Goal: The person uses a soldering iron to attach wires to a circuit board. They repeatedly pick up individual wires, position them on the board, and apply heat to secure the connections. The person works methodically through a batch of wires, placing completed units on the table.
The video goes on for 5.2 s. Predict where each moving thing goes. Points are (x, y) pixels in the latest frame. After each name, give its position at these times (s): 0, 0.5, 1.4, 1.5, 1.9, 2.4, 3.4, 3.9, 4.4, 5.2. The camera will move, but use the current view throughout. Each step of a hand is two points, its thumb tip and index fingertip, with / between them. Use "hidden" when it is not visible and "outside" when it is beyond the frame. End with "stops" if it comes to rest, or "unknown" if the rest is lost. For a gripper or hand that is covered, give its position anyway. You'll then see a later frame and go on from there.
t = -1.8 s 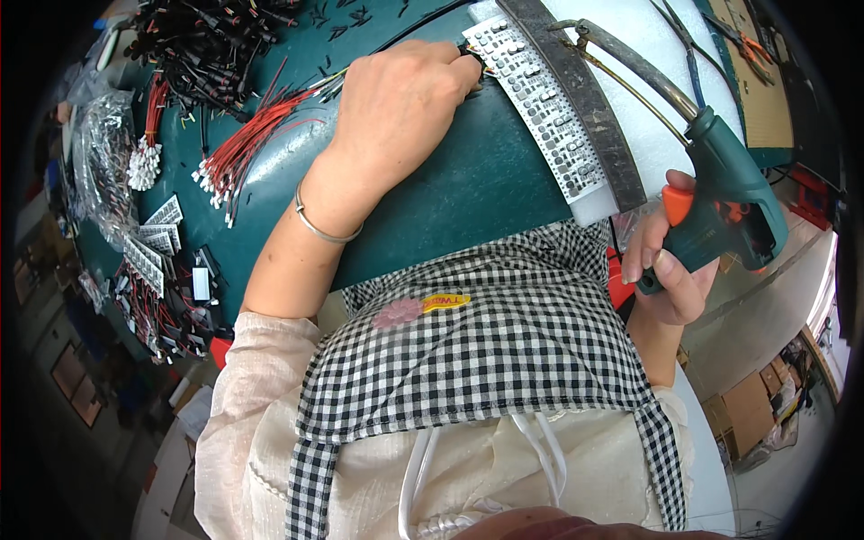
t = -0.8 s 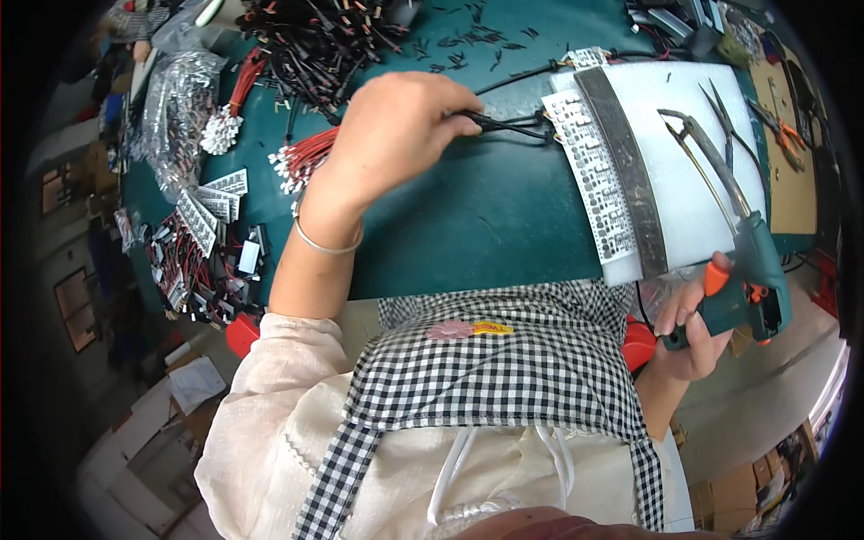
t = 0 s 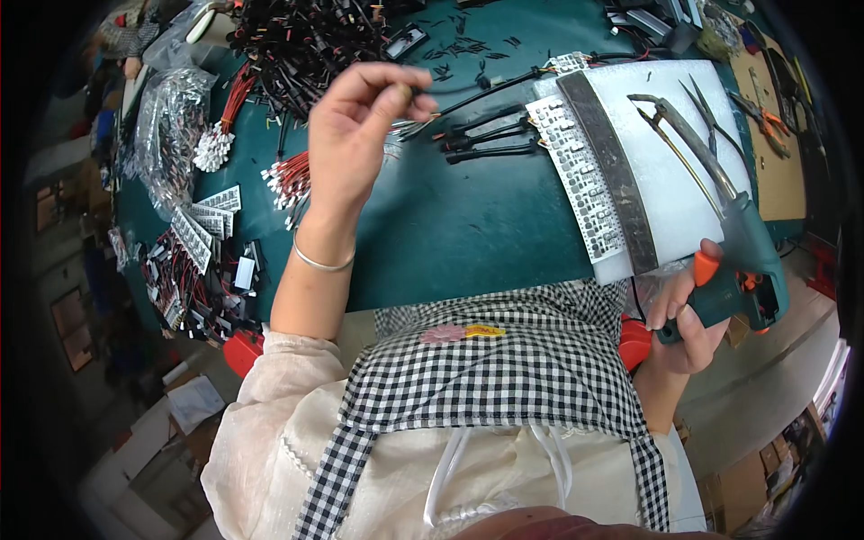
green soldering gun with orange trigger: (743, 234) (739, 237) (729, 182) (730, 173) (722, 162) (723, 165) (711, 169) (697, 183) (735, 202) (702, 268)
short black connector cable: (409, 94) (458, 107) (567, 150) (585, 175) (597, 221) (602, 230) (592, 221) (589, 199) (555, 171) (534, 148)
left hand: (401, 84)/(414, 76) (458, 105)/(452, 96) (571, 139)/(574, 146) (588, 157)/(596, 170) (604, 202)/(609, 221) (612, 238)/(608, 234) (590, 228)/(582, 210) (588, 208)/(583, 190) (561, 178)/(552, 165) (532, 160)/(517, 154)
right hand: (688, 307)/(703, 233) (682, 311)/(700, 236) (653, 245)/(679, 173) (644, 223)/(678, 161) (626, 216)/(666, 150) (628, 224)/(665, 151) (613, 231)/(652, 171) (611, 221)/(652, 170) (659, 245)/(691, 199) (650, 330)/(674, 275)

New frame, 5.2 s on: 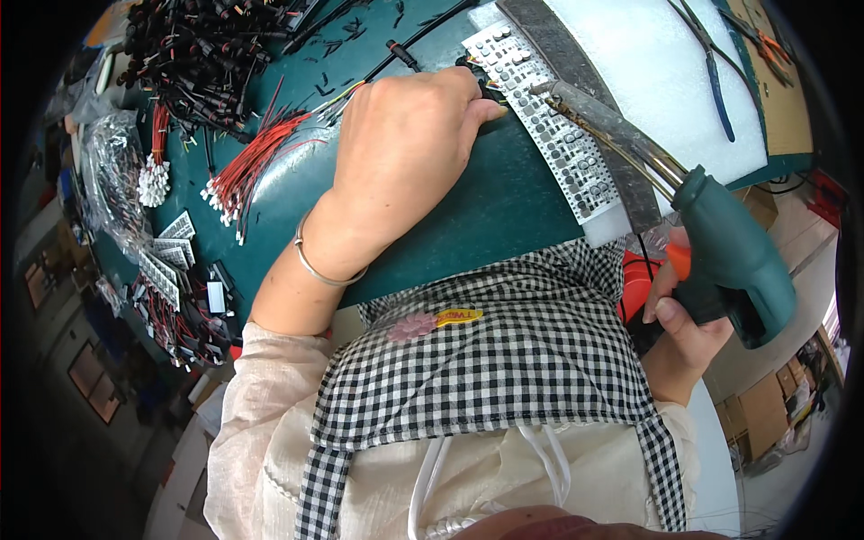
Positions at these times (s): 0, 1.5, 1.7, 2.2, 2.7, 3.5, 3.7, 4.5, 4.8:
green soldering gun with orange trigger: (715, 223) (727, 185) (723, 194) (717, 205) (712, 213) (685, 204) (684, 205) (730, 209) (729, 230)
left hand: (485, 108)/(465, 104) (489, 107)/(464, 106) (489, 107)/(464, 106) (489, 106)/(463, 105) (493, 110)/(475, 103) (501, 115)/(477, 111) (501, 118)/(477, 111) (484, 110)/(474, 100) (494, 111)/(471, 112)
right hand: (657, 303)/(681, 228) (681, 281)/(689, 203) (678, 285)/(692, 205) (664, 296)/(687, 216) (657, 305)/(682, 229) (636, 291)/(664, 228) (630, 298)/(655, 241) (680, 296)/(694, 219) (677, 310)/(693, 236)

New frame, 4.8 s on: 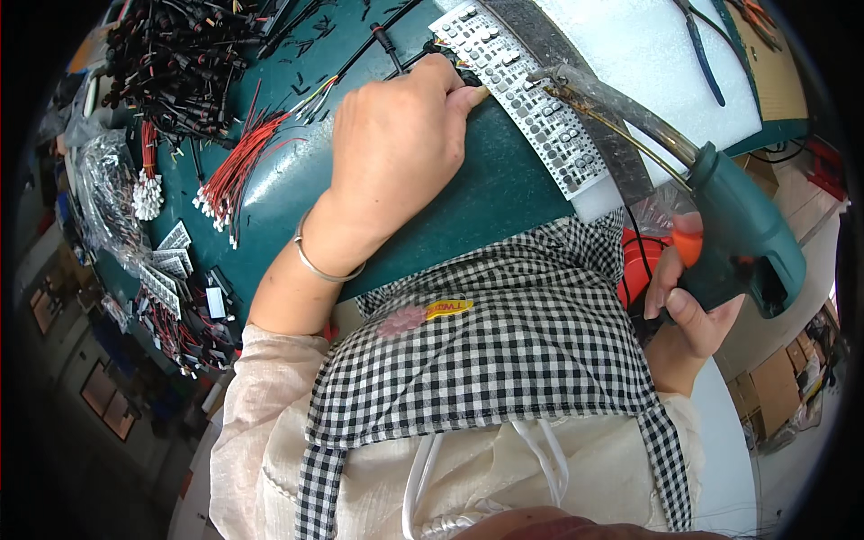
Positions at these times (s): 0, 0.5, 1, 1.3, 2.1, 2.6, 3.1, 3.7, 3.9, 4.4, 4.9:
green soldering gun with orange trigger: (726, 197) (720, 210) (685, 202) (675, 199) (721, 190) (722, 184) (717, 189) (719, 191) (718, 194) (717, 202) (674, 200)
left hand: (470, 93)/(448, 96) (484, 101)/(452, 113) (485, 98)/(451, 113) (485, 98)/(453, 110) (487, 97)/(452, 112) (471, 108)/(449, 108) (454, 94)/(451, 81) (463, 87)/(456, 80) (461, 92)/(457, 84) (449, 91)/(451, 87) (445, 93)/(451, 94)
right hand: (676, 284)/(690, 207) (666, 291)/(684, 214) (629, 286)/(643, 233) (619, 281)/(647, 227) (659, 279)/(678, 199) (663, 276)/(683, 195) (663, 276)/(683, 197) (661, 278)/(681, 199) (662, 276)/(683, 200) (658, 284)/(679, 208) (624, 283)/(643, 229)

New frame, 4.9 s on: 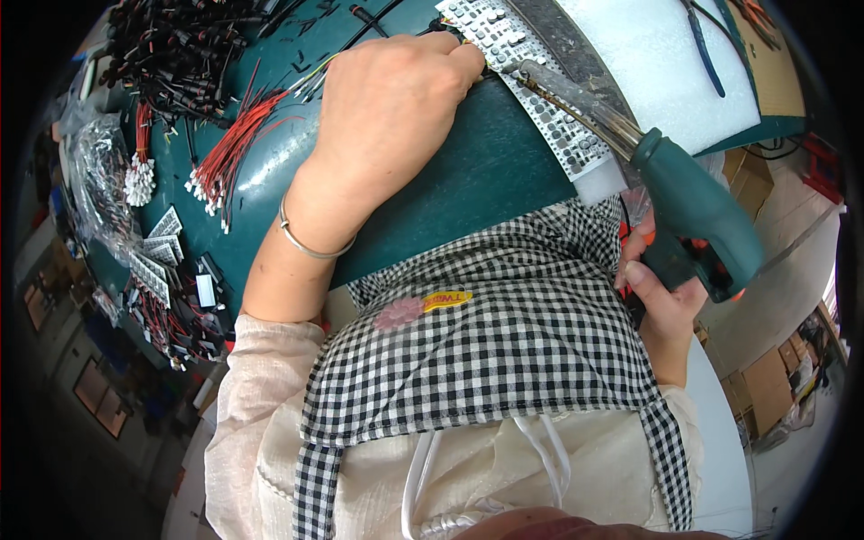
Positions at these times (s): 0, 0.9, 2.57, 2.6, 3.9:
green soldering gun with orange trigger: (675, 185) (693, 181) (751, 175) (754, 174) (719, 57)
short black connector cable: (378, 27) (378, 27) (394, 61) (400, 63) (607, 142)
left hand: (446, 73)/(452, 75) (449, 77)/(446, 78) (364, 67)/(388, 50) (367, 62)/(394, 46) (589, 124)/(596, 175)
right hand: (626, 268)/(645, 214) (643, 259)/(668, 191) (692, 258)/(708, 169) (694, 257)/(709, 169) (623, 143)/(657, 60)

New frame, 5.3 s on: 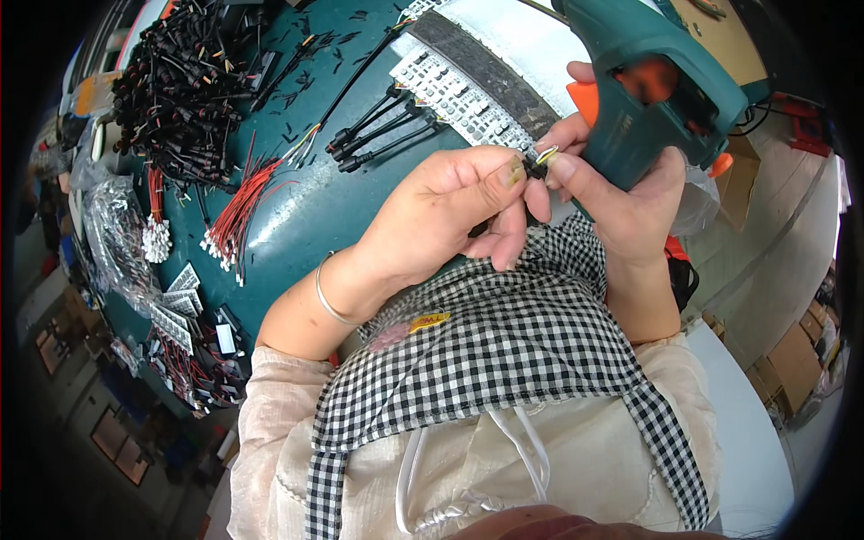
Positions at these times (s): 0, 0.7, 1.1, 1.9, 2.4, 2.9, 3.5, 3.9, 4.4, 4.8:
green soldering gun with orange trigger: (632, 57) (642, 59) (652, 70) (640, 71) (659, 97) (636, 80) (710, 132) (688, 183) (643, 179) (641, 183)
short black connector cable: (527, 167) (528, 165) (505, 144) (508, 154) (516, 156) (538, 199) (441, 148) (449, 136) stops
left hand: (521, 159)/(535, 217) (525, 165)/(529, 213) (499, 151)/(500, 165) (506, 167)/(504, 142) (505, 160)/(514, 140) (515, 199)/(532, 179) (437, 160)/(434, 144) (447, 147)/(440, 133) (446, 151)/(437, 138) (447, 151)/(424, 160)
right hand: (558, 158)/(571, 77) (553, 158)/(575, 73) (552, 157)/(585, 71) (537, 166)/(566, 87) (562, 174)/(591, 104) (574, 185)/(580, 97) (676, 227)/(675, 139) (653, 277)/(660, 194) (613, 273)/(628, 208) (608, 268)/(625, 209)

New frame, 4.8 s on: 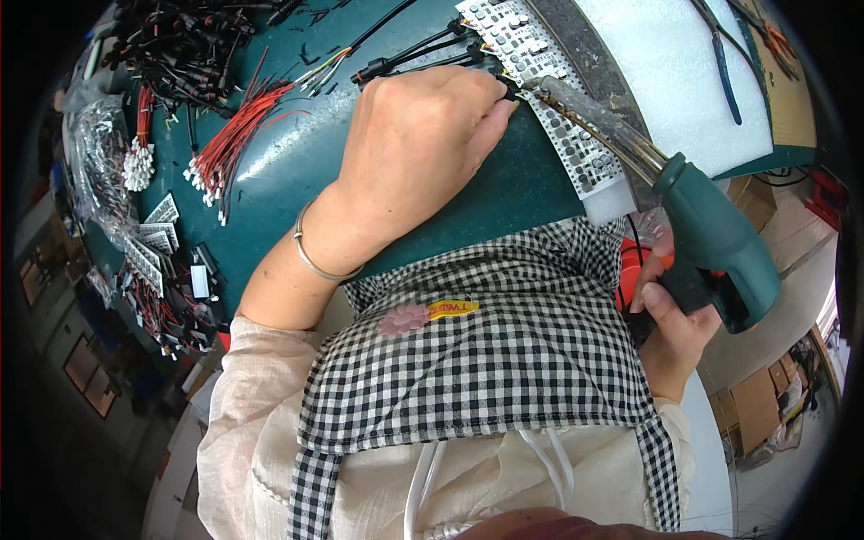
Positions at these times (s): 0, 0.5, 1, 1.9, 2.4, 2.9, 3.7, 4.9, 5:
green soldering gun with orange trigger: (695, 208) (742, 209) (724, 222) (695, 225) (748, 214) (746, 216) (728, 246) (687, 237) (691, 238)
short black connector cable: (509, 94) (509, 93) (511, 93) (513, 97) (515, 96) (505, 90) (498, 110) (504, 107) (505, 108)
left hand: (501, 110)/(473, 114) (494, 108)/(490, 94) (493, 103)/(493, 89) (492, 110)/(496, 96) (497, 110)/(498, 96) (504, 106)/(478, 103) (513, 107)/(489, 110) (506, 110)/(475, 125) (508, 110)/(477, 125)
right hand: (642, 285)/(670, 227) (690, 296)/(704, 208) (674, 301)/(695, 229) (645, 297)/(676, 245) (687, 301)/(705, 217) (693, 297)/(711, 215) (672, 316)/(693, 239) (626, 306)/(655, 255) (632, 306)/(662, 254)

